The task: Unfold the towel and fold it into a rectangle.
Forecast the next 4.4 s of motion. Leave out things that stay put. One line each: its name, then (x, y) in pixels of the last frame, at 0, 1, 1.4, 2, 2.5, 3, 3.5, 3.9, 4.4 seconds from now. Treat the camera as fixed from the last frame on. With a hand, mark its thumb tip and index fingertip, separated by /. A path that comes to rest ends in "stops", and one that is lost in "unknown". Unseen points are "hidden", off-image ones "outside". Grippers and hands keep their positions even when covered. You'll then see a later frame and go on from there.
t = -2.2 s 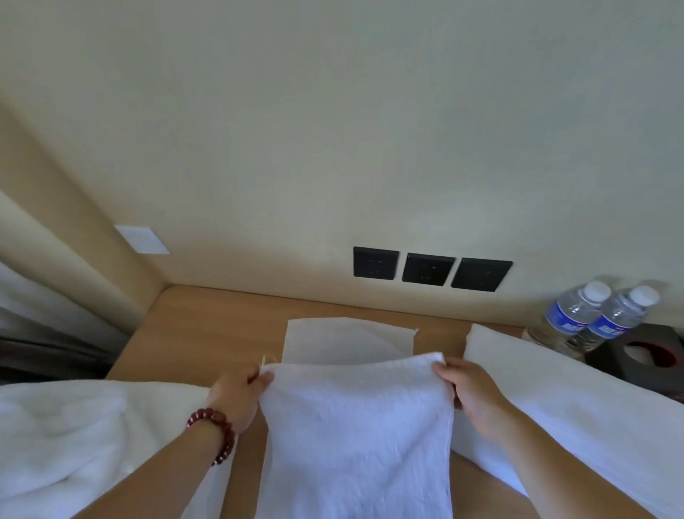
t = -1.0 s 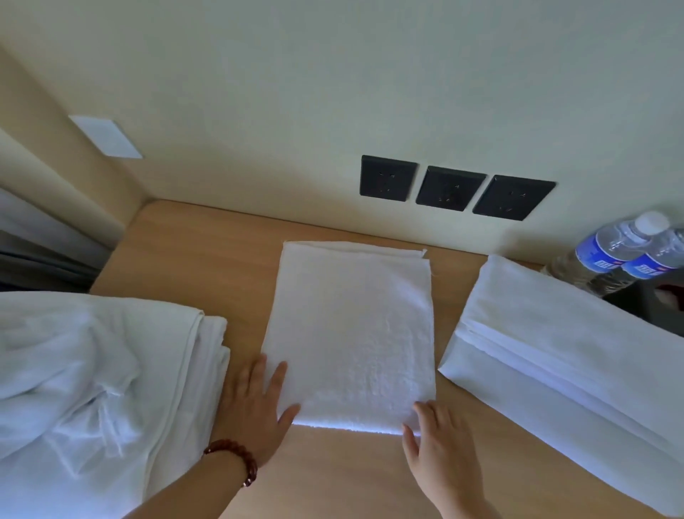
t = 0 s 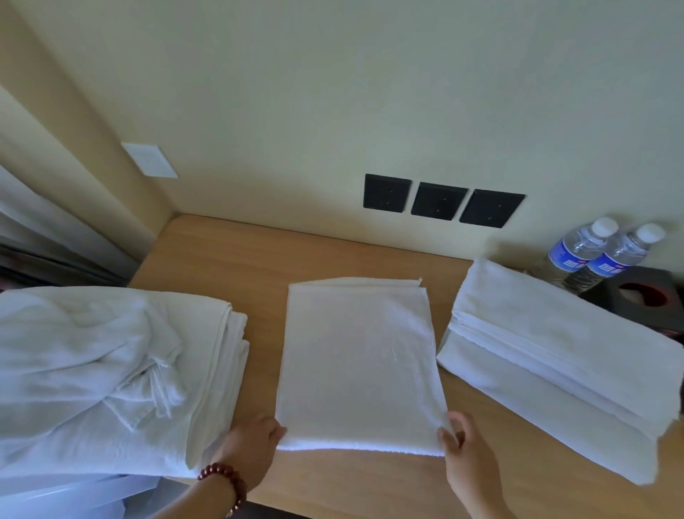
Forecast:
small white hand towel: (360, 366) (359, 357) (357, 399) (351, 391) (352, 388) (372, 389) (355, 378) (351, 369) (356, 368)
left hand: (283, 420)/(279, 433) (277, 331)/(275, 353) (286, 471)/(268, 473) (277, 411)/(255, 437) (301, 410)/(286, 397) (319, 429)/(304, 391) (350, 437)/(338, 396) (345, 422)/(334, 383) (321, 357)/(316, 329)
right hand: (442, 429)/(446, 417) (431, 350)/(444, 372) (437, 475)/(454, 479) (422, 405)/(416, 410) (364, 429)/(366, 397) (389, 431)/(404, 395) (363, 426)/(376, 391) (362, 416)/(374, 381) (398, 355)/(397, 327)

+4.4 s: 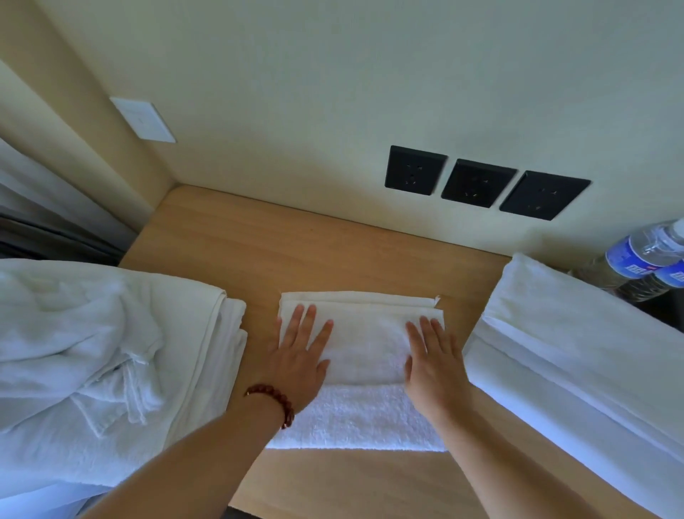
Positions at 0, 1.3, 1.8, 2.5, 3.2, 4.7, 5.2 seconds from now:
small white hand towel: (363, 369) (361, 379) (361, 403) (356, 403) (357, 396) (351, 397) (352, 399)
left hand: (325, 356)/(322, 323) (293, 339)/(305, 334) (255, 417)/(275, 408) (313, 407)/(307, 380) (336, 395)/(324, 357) (330, 383)/(315, 349) (296, 368)/(258, 360)
right hand: (413, 359)/(413, 327) (441, 344)/(435, 330) (461, 436)/(442, 416) (376, 405)/(383, 372) (369, 402)/(386, 365) (354, 385)/(372, 350) (412, 381)/(434, 370)

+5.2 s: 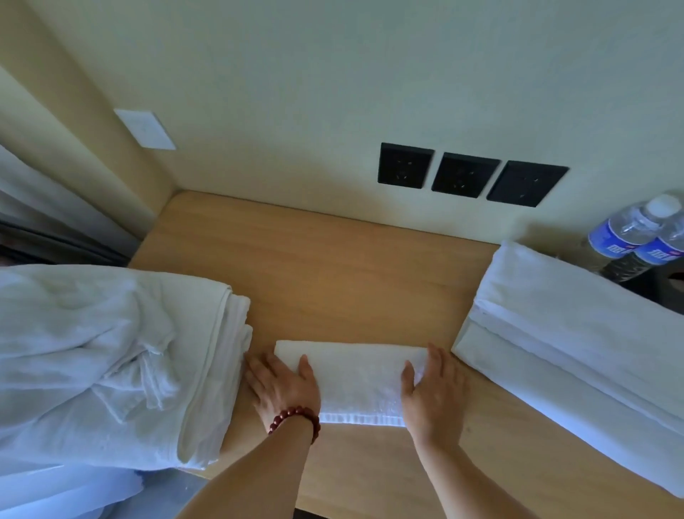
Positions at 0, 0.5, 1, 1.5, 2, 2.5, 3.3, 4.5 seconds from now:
small white hand towel: (356, 382) (354, 380) (423, 292) (616, 291) (616, 325) (622, 331) (561, 310) (561, 310)
white towel with embossed lettering: (69, 337) (69, 337) (69, 337) (69, 337) (69, 337) (69, 337) (69, 337) (159, 251)
left hand: (301, 358)/(264, 353) (294, 357)/(273, 372) (352, 235)/(327, 262) (535, 213)/(501, 239) (537, 253)/(506, 261) (529, 238)/(508, 246) (114, 269)/(95, 248) (2, 219)/outside
right hand: (413, 365)/(433, 354) (405, 375)/(409, 376) (517, 290)/(523, 309) outside outside outside (211, 324)/(212, 309) outside/(1, 64)

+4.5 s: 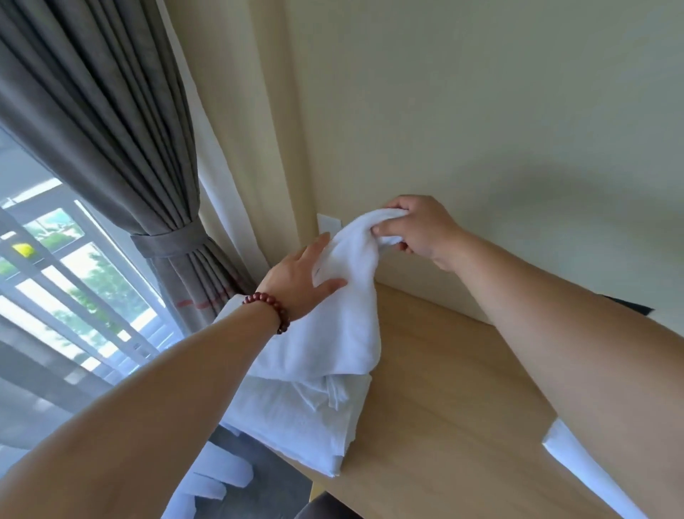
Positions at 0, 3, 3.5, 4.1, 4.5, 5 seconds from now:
white towel with embossed lettering: (331, 305) (479, 275) (471, 298) (496, 331) (505, 313) (503, 332)
left hand: (342, 278)/(326, 232) (550, 170)/(576, 159) (461, 196)/(495, 193) (632, 220)/(608, 227) (618, 242)/(643, 208) (597, 212)/(571, 225)
right hand: (377, 230)/(379, 224) (676, 166)/(671, 194) (678, 210)/outside (651, 230)/(658, 236) (642, 243)/(612, 256) (636, 223)/(636, 249)

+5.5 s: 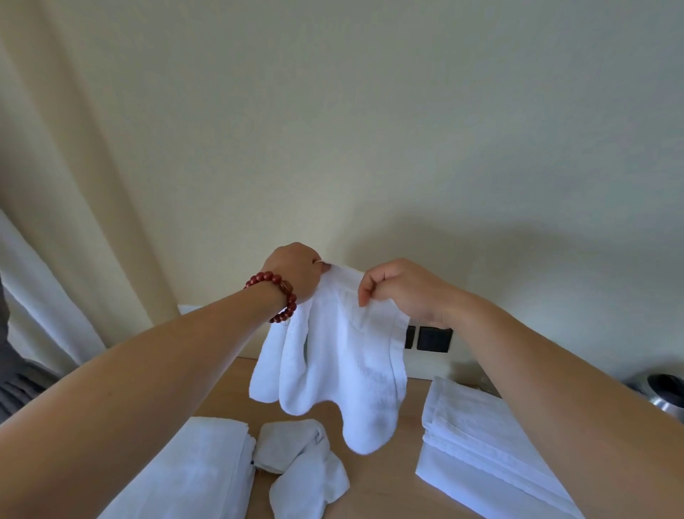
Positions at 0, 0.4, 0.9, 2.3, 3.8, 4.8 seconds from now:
white towel with embossed lettering: (337, 353) (327, 365) (329, 361) (394, 373) (367, 361) (365, 361)
left hand: (322, 259)/(308, 280) (314, 257)/(314, 271) (324, 240)/(337, 245) (354, 321)/(382, 308) (352, 260)/(343, 297) (353, 254)/(341, 289)
right hand: (370, 293)/(357, 303) (374, 320)/(336, 287) (343, 300)/(340, 307) (402, 261)/(394, 271) (347, 266)/(357, 281) (348, 261)/(362, 275)

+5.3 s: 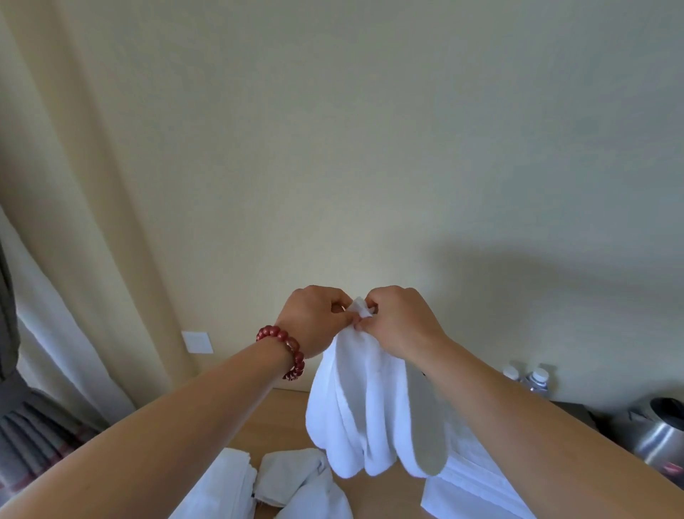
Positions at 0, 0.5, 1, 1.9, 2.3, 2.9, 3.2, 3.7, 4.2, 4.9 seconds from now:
white towel with embossed lettering: (372, 396) (364, 405) (346, 380) (355, 361) (366, 382) (357, 434) (346, 348) (353, 463) outside outside
left hand: (354, 311)/(355, 314) (347, 299)/(338, 316) (324, 263)/(304, 282) (276, 265)/(262, 285) (279, 297)/(257, 313) (281, 327)/(265, 339) (270, 302)/(269, 314) (269, 514)/(280, 502) outside outside
right hand: (359, 320)/(374, 322) (353, 322)/(370, 324) (386, 368)/(389, 366) (440, 326)/(455, 329) (454, 313)/(474, 321) (434, 364)/(448, 366) (425, 320)/(437, 329) (433, 493)/(437, 499) outside outside

